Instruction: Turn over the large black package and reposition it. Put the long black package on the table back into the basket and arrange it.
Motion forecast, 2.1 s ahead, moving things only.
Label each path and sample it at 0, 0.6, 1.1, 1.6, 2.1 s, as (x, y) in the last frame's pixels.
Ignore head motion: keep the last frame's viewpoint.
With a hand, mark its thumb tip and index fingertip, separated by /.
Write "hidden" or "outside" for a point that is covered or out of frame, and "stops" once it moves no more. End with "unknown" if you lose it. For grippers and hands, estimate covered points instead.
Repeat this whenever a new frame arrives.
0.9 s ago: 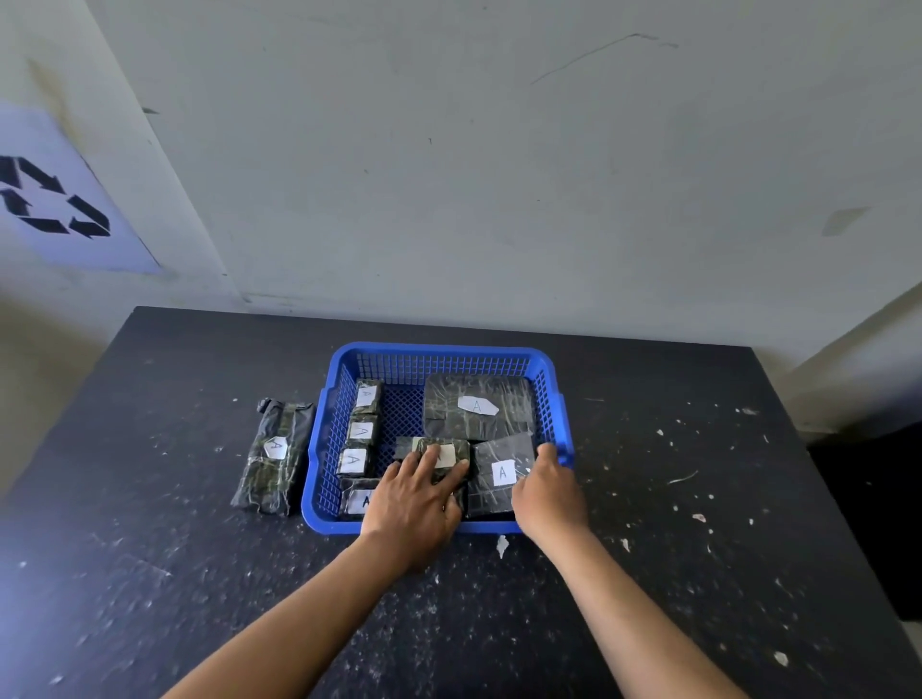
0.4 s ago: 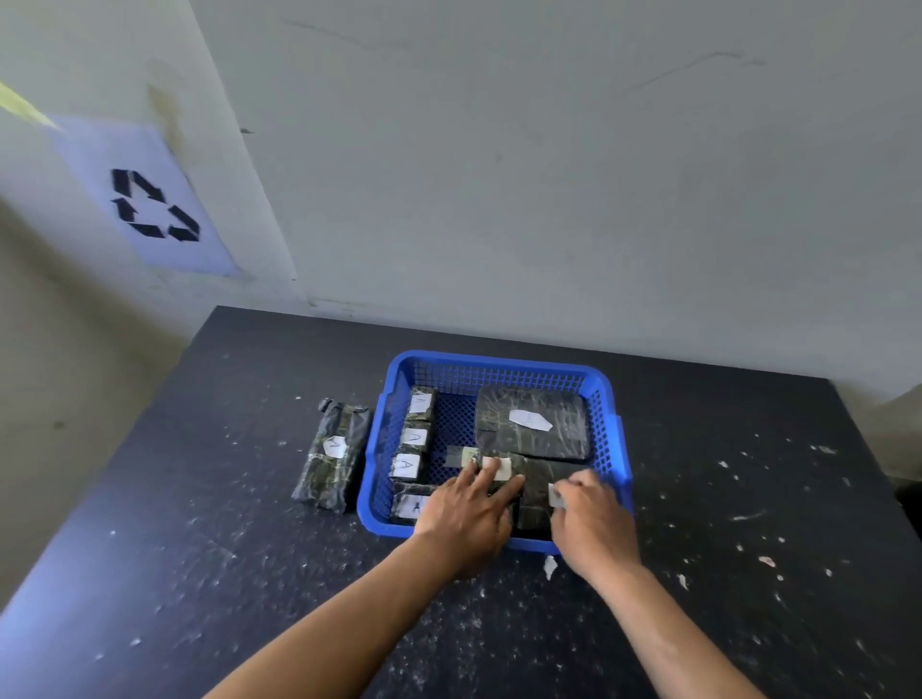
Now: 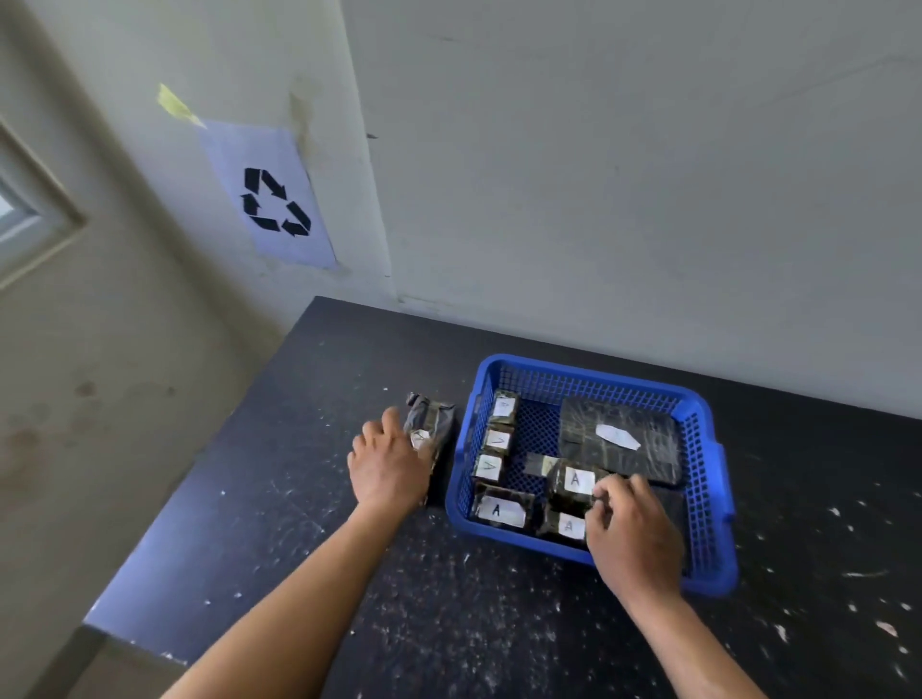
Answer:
long black package: (422, 447) (455, 379) (579, 428) (532, 430) (533, 434)
left hand: (425, 436)/(393, 419) (447, 404)/(434, 412) (517, 470)/(517, 448) (493, 475)/(497, 457) (506, 480)/(512, 456)
right hand: (602, 506)/(597, 504) (562, 508)/(558, 501) (588, 448)/(612, 430) (545, 444)/(554, 436) (533, 472)/(547, 441)

